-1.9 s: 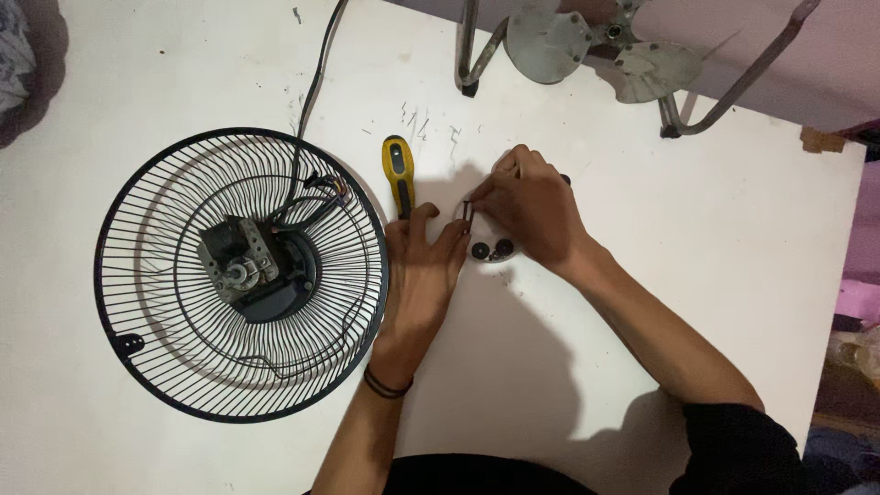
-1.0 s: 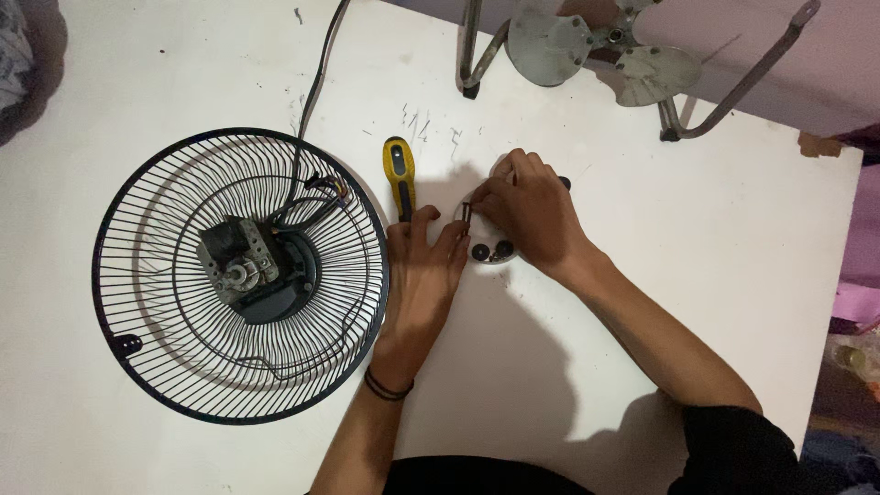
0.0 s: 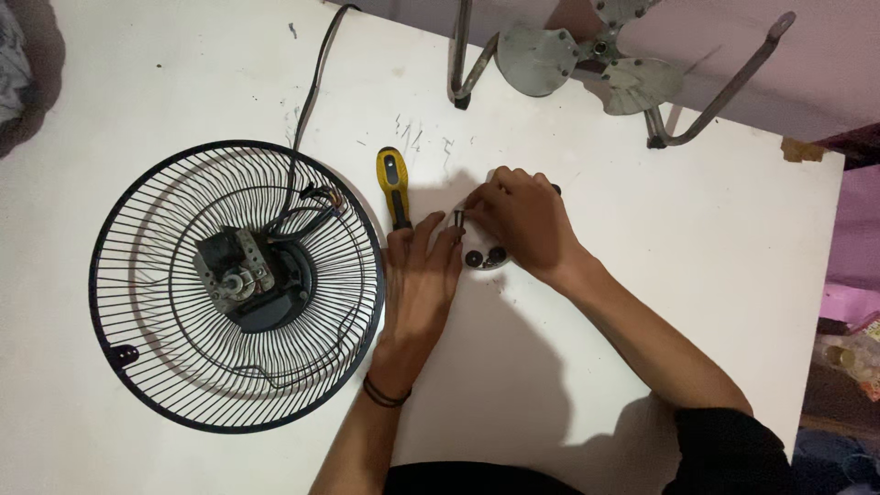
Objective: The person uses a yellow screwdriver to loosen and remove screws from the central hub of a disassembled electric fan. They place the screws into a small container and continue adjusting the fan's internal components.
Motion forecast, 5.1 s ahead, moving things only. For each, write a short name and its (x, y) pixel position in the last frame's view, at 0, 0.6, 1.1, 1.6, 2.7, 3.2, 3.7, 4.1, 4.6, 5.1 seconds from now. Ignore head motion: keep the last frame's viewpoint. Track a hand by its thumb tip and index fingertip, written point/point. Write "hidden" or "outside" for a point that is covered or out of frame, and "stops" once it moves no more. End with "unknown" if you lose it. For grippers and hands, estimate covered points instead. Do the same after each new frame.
yellow-handled screwdriver: (396, 201) (396, 201) (396, 201) (393, 211) (329, 189) (169, 235) (121, 254) (110, 265) (104, 270) (253, 172)
metal fan motor with wires: (235, 271) (235, 271) (235, 271) (249, 288) (253, 280) (260, 282) (262, 284) (260, 283) (262, 277) (270, 270)
round black wire fan grille: (236, 286) (236, 286) (236, 286) (236, 286) (236, 286) (253, 306) (253, 306) (251, 308) (259, 303) (267, 294)
left hand: (457, 254)/(451, 231) (468, 261)/(467, 232) (417, 287)/(410, 243) (202, 313)/(197, 285) (252, 323)/(228, 292) (269, 346)/(233, 284) (268, 343)/(227, 273) (268, 340)/(226, 266) (276, 343)/(214, 253) (280, 340)/(214, 250)
right hand: (474, 213)/(473, 208) (457, 201)/(456, 198) (397, 217)/(406, 181) (387, 198)/(395, 157) (326, 152)/(351, 87) (202, 209)/(197, 125) (195, 221)/(173, 148) (201, 230)/(175, 158) (202, 223)/(162, 151) (295, 123)/(314, 55)

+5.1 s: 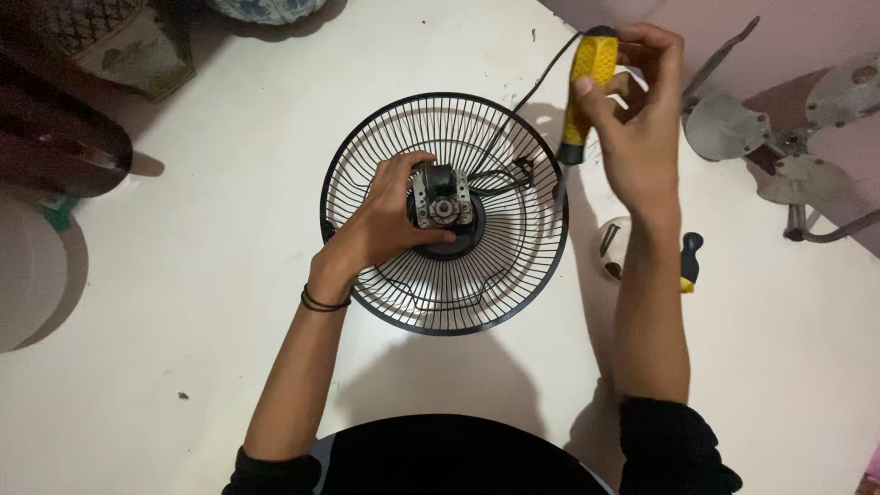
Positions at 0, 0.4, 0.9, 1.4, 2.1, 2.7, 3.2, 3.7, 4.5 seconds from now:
yellow-handled screwdriver: (586, 99) (581, 153) (554, 173) (554, 170) (552, 161) stops
metal fan motor with wires: (441, 198) (438, 200) (440, 199) (438, 197) (443, 198) (442, 197) (442, 196) (449, 184) (448, 174)
left hand: (449, 250)/(432, 161) (443, 251)/(438, 171) (441, 247)/(433, 164) (438, 246)/(430, 158) (434, 246)/(413, 170) (431, 242)/(415, 177) (430, 242)/(419, 177) (434, 230)/(424, 158) (443, 181)/(426, 156)
right hand: (581, 83)/(625, 40) (575, 131)/(598, 107) (546, 161)/(565, 133) (553, 158)/(565, 130) (539, 140)/(549, 99) (461, 235)/(435, 159) (464, 239)/(433, 158) (465, 235)/(443, 126) (459, 210)/(451, 123)

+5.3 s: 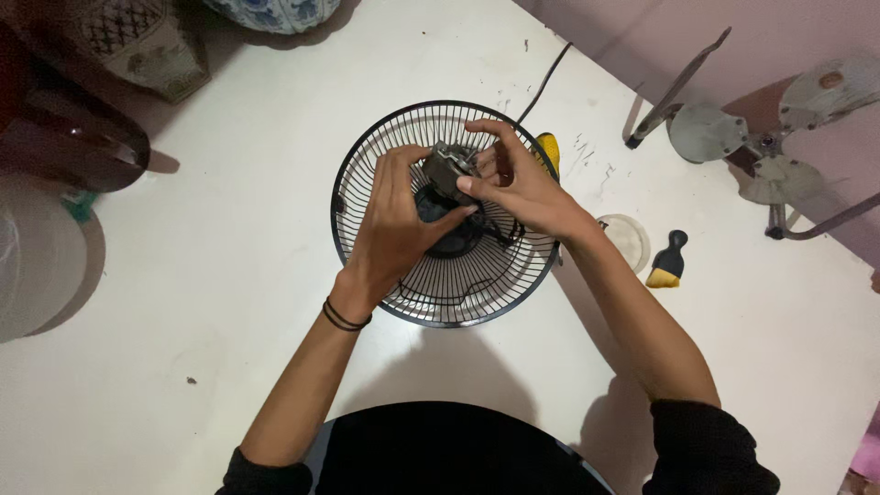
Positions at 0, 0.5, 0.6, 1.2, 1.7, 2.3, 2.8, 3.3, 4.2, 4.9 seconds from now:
metal fan motor with wires: (451, 172) (446, 164) (446, 164) (435, 151) (426, 151) (445, 197) (441, 198) (439, 198) (450, 206) (469, 201)
left hand: (469, 216)/(430, 154) (458, 207)/(423, 146) (456, 204)/(420, 144) (454, 184)/(407, 130) (444, 188)/(398, 129) (452, 240)/(432, 173) (449, 237)/(424, 167) (442, 241)/(424, 171) (455, 246)/(444, 178) (468, 243)/(454, 170)
right hand: (459, 185)/(467, 128) (466, 184)/(480, 130) (474, 196)/(492, 146) (478, 232)/(477, 222) (503, 231)/(471, 229) (497, 250)/(494, 231) (476, 263)/(484, 245) (474, 265)/(466, 258) (496, 248)/(499, 202) (475, 244)/(465, 166)

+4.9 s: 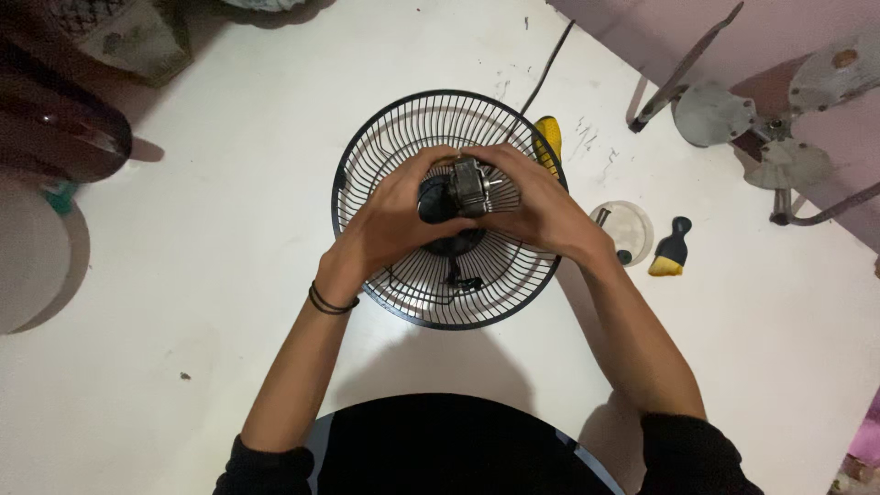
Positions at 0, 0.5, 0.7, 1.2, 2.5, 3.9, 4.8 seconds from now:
metal fan motor with wires: (469, 187) (483, 184) (485, 183) (483, 190) (467, 208) (458, 213) (455, 205)
left hand: (469, 231)/(453, 155) (461, 254)/(435, 207) (441, 248)/(433, 206) (421, 235)/(439, 201) (448, 240)/(441, 162) (398, 231)/(412, 196) (456, 251)/(464, 173)
right hand: (476, 232)/(464, 150) (472, 228)/(486, 151) (474, 225)/(492, 151) (474, 233)/(489, 158) (470, 251)/(470, 170) (463, 262)/(460, 180) (443, 373)/(421, 326)

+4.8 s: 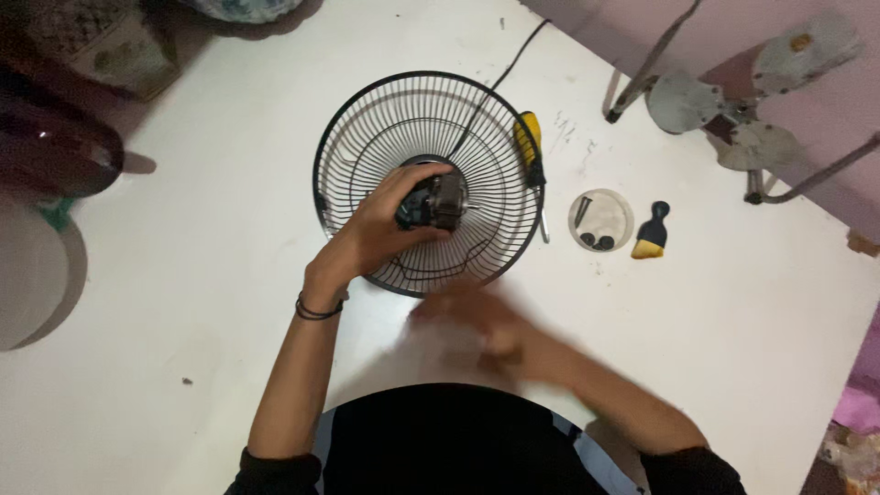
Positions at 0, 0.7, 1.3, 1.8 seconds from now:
right hand: (434, 361)/(412, 316) (484, 418)/(471, 404) (547, 156)/(558, 135) (539, 147)/(533, 128)

